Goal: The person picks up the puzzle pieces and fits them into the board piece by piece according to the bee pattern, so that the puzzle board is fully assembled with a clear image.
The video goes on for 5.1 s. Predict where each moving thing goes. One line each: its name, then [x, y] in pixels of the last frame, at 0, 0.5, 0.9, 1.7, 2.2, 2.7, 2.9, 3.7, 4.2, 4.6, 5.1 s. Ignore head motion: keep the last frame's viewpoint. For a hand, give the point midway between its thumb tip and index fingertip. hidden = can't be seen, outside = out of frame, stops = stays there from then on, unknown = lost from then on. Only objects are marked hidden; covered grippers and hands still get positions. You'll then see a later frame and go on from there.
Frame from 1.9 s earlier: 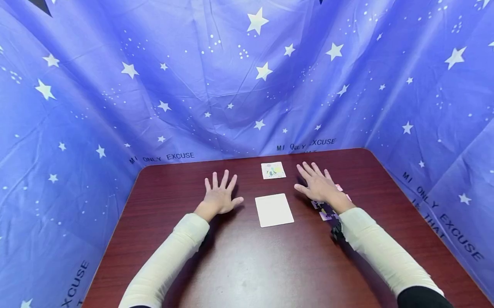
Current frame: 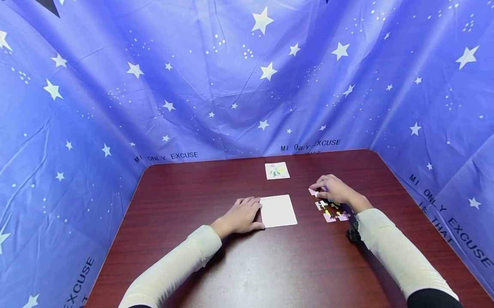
pale pink corner puzzle piece with red spot: [313, 191] [313, 191] [311, 191] [308, 191] [294, 192] [279, 197] [275, 199] [266, 202] stops
right hand: [318, 192] [317, 193] [317, 192] [314, 191] [299, 192] [284, 197] [279, 198] [271, 204] [270, 203] [276, 195] [298, 188]

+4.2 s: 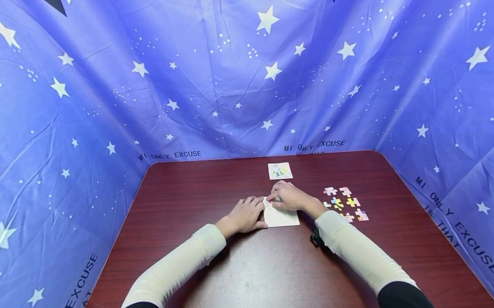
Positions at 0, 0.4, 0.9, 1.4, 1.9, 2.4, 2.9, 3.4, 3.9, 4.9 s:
pink edge puzzle piece: [330, 191] [330, 191] [330, 191] [330, 191] [329, 191] [328, 191] [325, 190] [312, 191] [297, 194] [279, 201]
right hand: [273, 203] [279, 196] [301, 188] [325, 187] [335, 191] [334, 192] [331, 190] [317, 192] [301, 195] [283, 202]

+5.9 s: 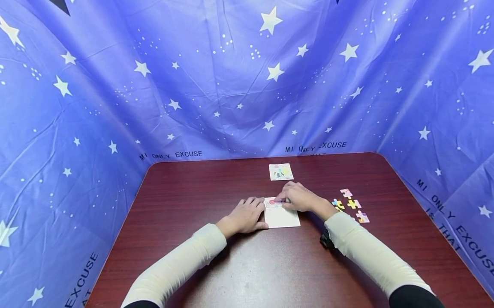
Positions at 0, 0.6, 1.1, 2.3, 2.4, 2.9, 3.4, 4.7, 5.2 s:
pink corner puzzle piece: [346, 192] [346, 192] [346, 192] [346, 192] [346, 192] [346, 192] [345, 193] [331, 194] [317, 197]
right hand: [282, 205] [282, 205] [292, 195] [332, 186] [335, 186] [348, 188] [350, 192] [334, 193] [321, 195]

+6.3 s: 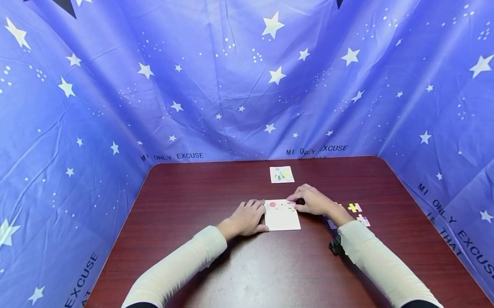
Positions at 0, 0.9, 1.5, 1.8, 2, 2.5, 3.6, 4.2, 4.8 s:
right hand: [295, 205] [291, 206] [292, 204] [300, 198] [305, 198] [317, 201] [331, 211] stops

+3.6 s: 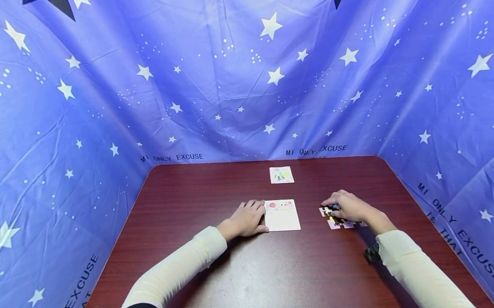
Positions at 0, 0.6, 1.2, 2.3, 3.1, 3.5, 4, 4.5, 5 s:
pink and white edge puzzle piece: [325, 211] [324, 210] [323, 210] [323, 210] [322, 210] [313, 208] [297, 209] [283, 212] [276, 214]
right hand: [331, 211] [330, 212] [330, 211] [329, 211] [328, 211] [319, 209] [302, 210] [288, 213] [280, 216]

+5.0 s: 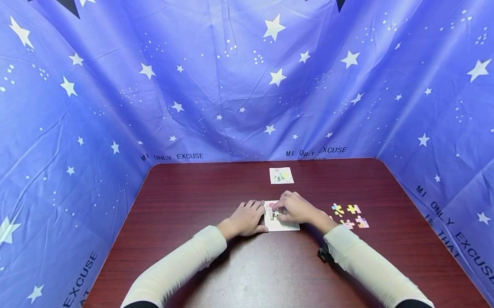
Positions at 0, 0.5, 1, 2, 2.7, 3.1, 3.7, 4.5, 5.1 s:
right hand: [280, 217] [276, 217] [275, 217] [277, 215] [298, 203] [314, 200] [334, 202] [342, 208] [342, 209]

